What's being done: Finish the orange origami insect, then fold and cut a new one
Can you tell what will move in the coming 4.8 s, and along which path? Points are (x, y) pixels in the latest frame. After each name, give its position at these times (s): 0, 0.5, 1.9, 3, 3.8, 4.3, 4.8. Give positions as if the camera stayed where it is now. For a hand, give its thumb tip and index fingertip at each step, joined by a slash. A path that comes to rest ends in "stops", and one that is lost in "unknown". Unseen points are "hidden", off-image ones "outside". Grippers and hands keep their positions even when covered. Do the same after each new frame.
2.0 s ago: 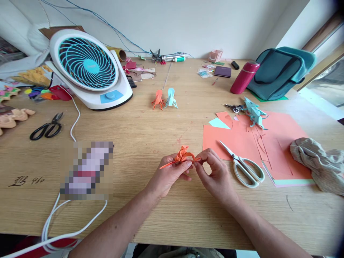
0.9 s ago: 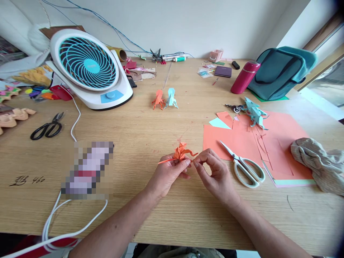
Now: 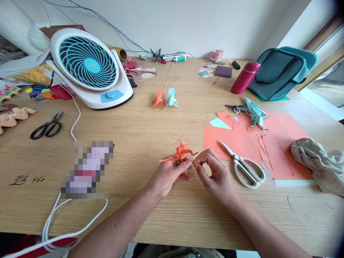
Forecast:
orange origami insect: (181, 152) (179, 153) (177, 153) (191, 161) (194, 154) (195, 154) (199, 154)
left hand: (196, 162)/(191, 164) (195, 161)/(189, 164) (194, 159)/(192, 164) (202, 167)/(203, 175) (192, 160)/(186, 157) (194, 160)/(188, 161) (192, 163)/(190, 159)
right hand: (197, 164)/(196, 170) (197, 166)/(194, 169) (199, 156)/(201, 168) (195, 163)/(191, 168) (211, 152)/(198, 158) (194, 162)/(195, 163) (196, 159)/(198, 162)

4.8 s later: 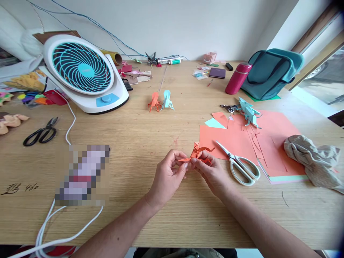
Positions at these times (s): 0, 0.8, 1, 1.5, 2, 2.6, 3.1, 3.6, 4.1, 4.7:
left hand: (188, 164)/(186, 160) (186, 166)/(190, 166) (187, 166)/(189, 167) (187, 170)/(190, 172) (185, 165)/(187, 167) stops
right hand: (192, 159)/(194, 162) (191, 161)/(193, 166) (192, 162)/(194, 166) (192, 164)/(193, 166) (192, 162)/(191, 166) (192, 158)/(194, 165) (192, 160)/(194, 164) (198, 154)/(192, 165) (189, 168)/(186, 166) (189, 162)/(189, 166)

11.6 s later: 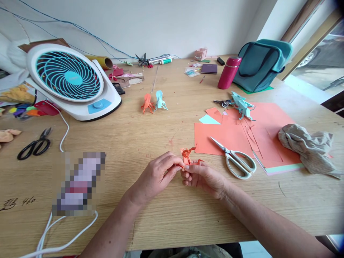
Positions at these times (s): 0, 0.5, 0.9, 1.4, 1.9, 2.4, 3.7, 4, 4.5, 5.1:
left hand: (178, 167)/(184, 169) (177, 164)/(183, 160) (175, 164)/(183, 167) (176, 163)/(180, 164) (175, 163)/(178, 164) (178, 164)/(178, 166) (175, 162)/(178, 164) (174, 162)/(178, 164) (176, 164)/(176, 167) (180, 163)/(179, 167)

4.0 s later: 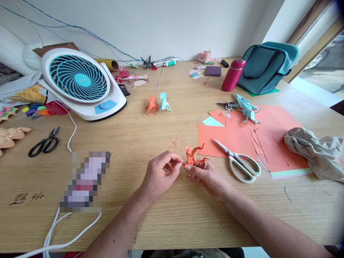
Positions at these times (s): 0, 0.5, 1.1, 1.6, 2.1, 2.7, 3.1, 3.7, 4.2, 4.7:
left hand: (178, 162)/(181, 165) (180, 165)/(180, 168) (183, 164)/(182, 168) (182, 164)/(182, 168) (178, 164)/(182, 167) (181, 162)/(182, 167) (182, 163)/(183, 167) (182, 169)/(189, 171) (187, 167)/(184, 168) (186, 166)/(183, 167)
right hand: (184, 168)/(192, 175) (184, 170)/(191, 175) (185, 170)/(187, 173) (185, 168)/(188, 174) (185, 168)/(191, 173) (188, 162)/(188, 170) (186, 166)/(189, 173) (187, 169)/(189, 178) (185, 166)/(190, 176) (183, 169)/(187, 172)

